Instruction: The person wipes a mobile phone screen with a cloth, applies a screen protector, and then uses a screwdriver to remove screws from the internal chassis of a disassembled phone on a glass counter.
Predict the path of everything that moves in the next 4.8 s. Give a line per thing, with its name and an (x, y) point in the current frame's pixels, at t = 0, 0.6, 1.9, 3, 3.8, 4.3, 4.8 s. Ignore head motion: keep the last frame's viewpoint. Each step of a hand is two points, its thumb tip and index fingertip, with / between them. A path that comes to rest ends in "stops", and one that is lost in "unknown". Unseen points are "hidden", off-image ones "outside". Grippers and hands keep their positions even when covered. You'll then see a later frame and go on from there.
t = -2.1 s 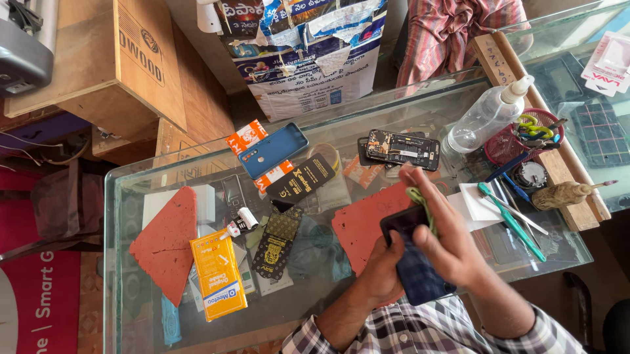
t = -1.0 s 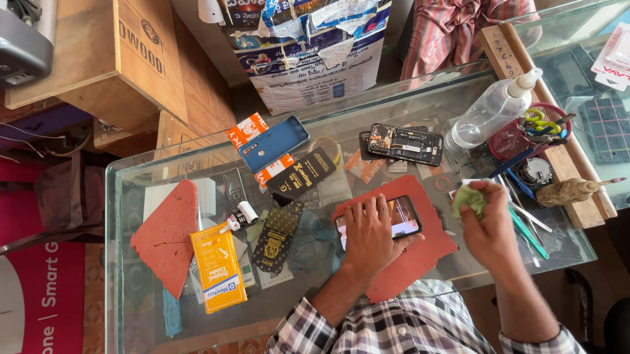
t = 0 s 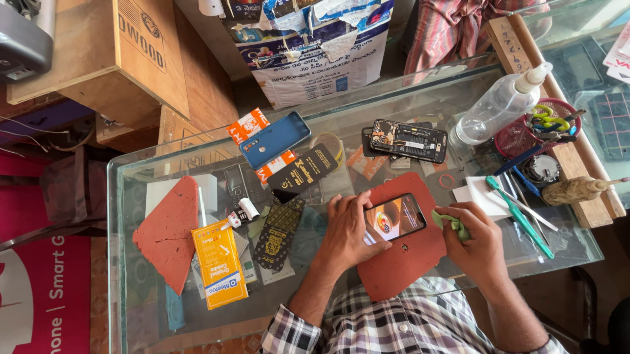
black smartphone: (392, 220) (375, 225) (375, 225) (378, 228) (359, 254) (359, 257) (373, 258)
green cloth: (452, 225) (421, 205) (433, 213) (438, 218) stops
left hand: (392, 250)/(366, 191) (363, 257)/(331, 211) (342, 258)/(334, 215) (371, 256)/(348, 222) (332, 240)/(349, 230) (351, 255)/(342, 230) (353, 236)/(369, 232)
right hand: (446, 220)/(439, 209) (379, 250)/(396, 206) (380, 254)/(404, 210) (629, 56)/outside unknown

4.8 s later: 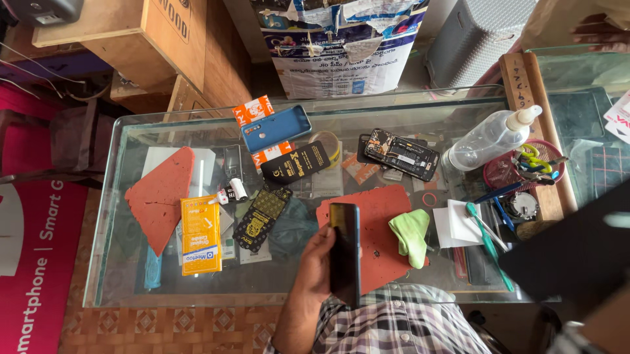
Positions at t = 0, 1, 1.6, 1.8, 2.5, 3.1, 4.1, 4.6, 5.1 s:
black smartphone: (345, 254) (355, 252) (353, 255) (355, 251) (339, 216) (340, 210) (430, 237) hidden hidden
black phone case: (581, 251) (355, 247) (353, 250) (355, 247) (339, 216) (340, 210) (429, 237) hidden hidden
left hand: (330, 230)/(346, 230) (354, 244)/(347, 225) (335, 237)/(337, 237) (337, 237)/(341, 231) (320, 217)/(311, 196) (326, 218)/(307, 193) (364, 243)/(352, 203) (335, 242)/(337, 229) (336, 243)/(340, 234)
right hand: (578, 189)/(580, 174) (378, 223)/(369, 213) (369, 229)/(362, 219) (369, 229)/(363, 219) (374, 244)/(372, 232) (361, 249)/(363, 232) (467, 236)/(419, 218) (566, 197)/(570, 174) (539, 198)/(546, 176)

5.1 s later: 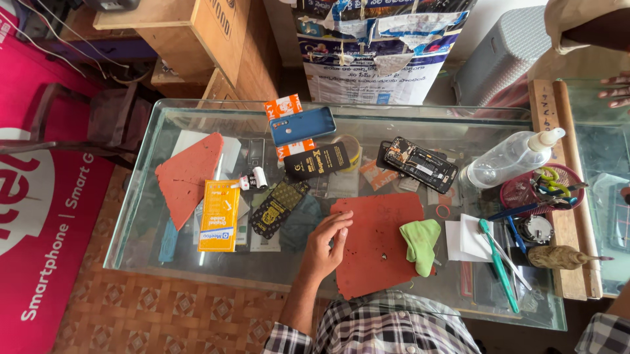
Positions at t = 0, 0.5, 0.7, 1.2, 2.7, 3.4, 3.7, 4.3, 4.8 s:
disassembled phone chassis: (420, 164) (420, 164) (420, 164) (420, 164) (355, 192) (356, 223) (358, 223) stops
black phone back panel: (408, 160) (408, 160) (408, 160) (408, 160) (408, 160) (408, 160) (408, 160) (408, 150) (385, 159)
small black and copper motherboard cover: hidden hidden hidden hidden (405, 159) (405, 159) (408, 161) (421, 141) (396, 151)
left hand: (346, 228)/(351, 221) (342, 226)/(347, 222) (342, 224)/(348, 220) (335, 197)/(339, 194) (345, 194)/(351, 177) (338, 230)/(356, 237) (334, 230)/(357, 240) (336, 232)/(356, 241) (339, 233)/(357, 241)
right hand: (555, 210)/(565, 191) (545, 218)/(558, 198) (538, 222)/(552, 202) (511, 224)/(519, 198) (373, 234)/(393, 195) (405, 181)/(425, 159) (402, 179)/(424, 153) (410, 155)/(432, 134) (391, 163)/(405, 142)

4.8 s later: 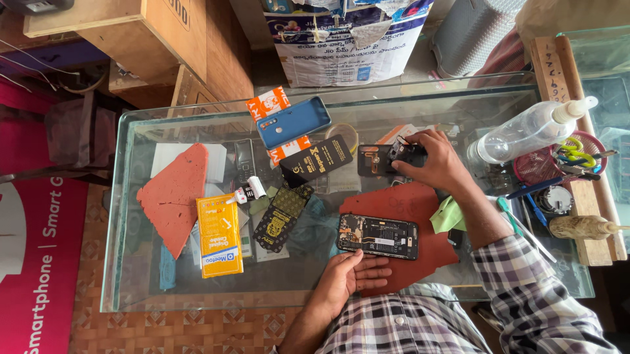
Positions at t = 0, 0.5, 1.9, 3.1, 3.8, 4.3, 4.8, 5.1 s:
small black and copper motherboard cover: (405, 152) (390, 161) (380, 165) (380, 165) (380, 165) (377, 163) stops
left hand: (357, 249)/(376, 253) (358, 249)/(382, 252) (368, 252)/(385, 259) (368, 252)/(384, 260) (368, 250)/(383, 259) (367, 250)/(383, 258) (391, 269)/(387, 266) (411, 268)/(399, 232)
right hand: (399, 164)/(411, 138) (390, 176)/(397, 140) (408, 179)/(415, 176) (435, 151)/(443, 142) (380, 187)/(383, 182) (380, 183)/(387, 179) (436, 171)/(433, 164) (450, 230)/(445, 210)

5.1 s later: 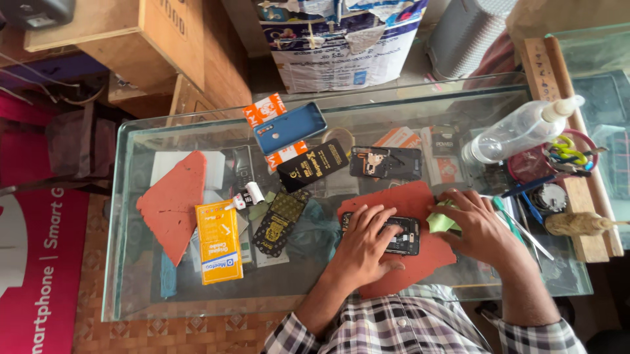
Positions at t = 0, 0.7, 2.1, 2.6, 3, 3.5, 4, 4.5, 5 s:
green cloth: (442, 219) (464, 170) stops
blue screwdriver: (532, 207) (532, 207) (544, 204) (447, 209) (428, 203) (420, 203) (413, 207) (416, 201) (415, 201)
left hand: (406, 267)/(394, 232) (409, 251)/(400, 221) (411, 250)/(402, 222) (411, 245)/(399, 217) stops
right hand: (443, 228)/(437, 208) (534, 212)/(531, 206) (534, 223)/(540, 216) (433, 223)/(469, 205) (421, 213)/(447, 200) (413, 207)/(423, 198) (411, 214)/(418, 203) (409, 208)/(419, 193) (414, 207)/(423, 194)

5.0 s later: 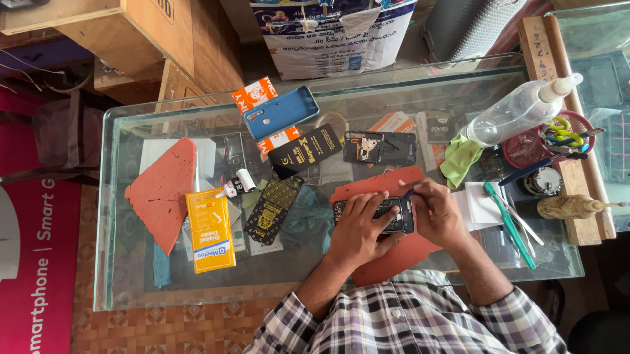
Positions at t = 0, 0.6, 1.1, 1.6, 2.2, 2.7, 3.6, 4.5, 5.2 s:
blue screwdriver: (411, 192) (413, 192) (421, 189) (415, 196) (439, 185) (448, 185) (440, 199) (417, 210) (412, 212)
left hand: (404, 236)/(394, 208) (405, 237)/(395, 209) (407, 237)/(397, 210) (406, 238)/(397, 212) (402, 208)/(401, 201) (401, 200)/(399, 193) (386, 171)/(381, 168) (403, 241)/(395, 209) (402, 244)/(395, 212)
right hand: (410, 198)/(420, 184) (412, 197)/(424, 181) (411, 200)/(429, 182) (411, 204)/(421, 185) (434, 192)/(461, 170) (442, 193)/(470, 171) (432, 209)/(458, 192) (414, 216)/(424, 205) (411, 218)/(420, 207)

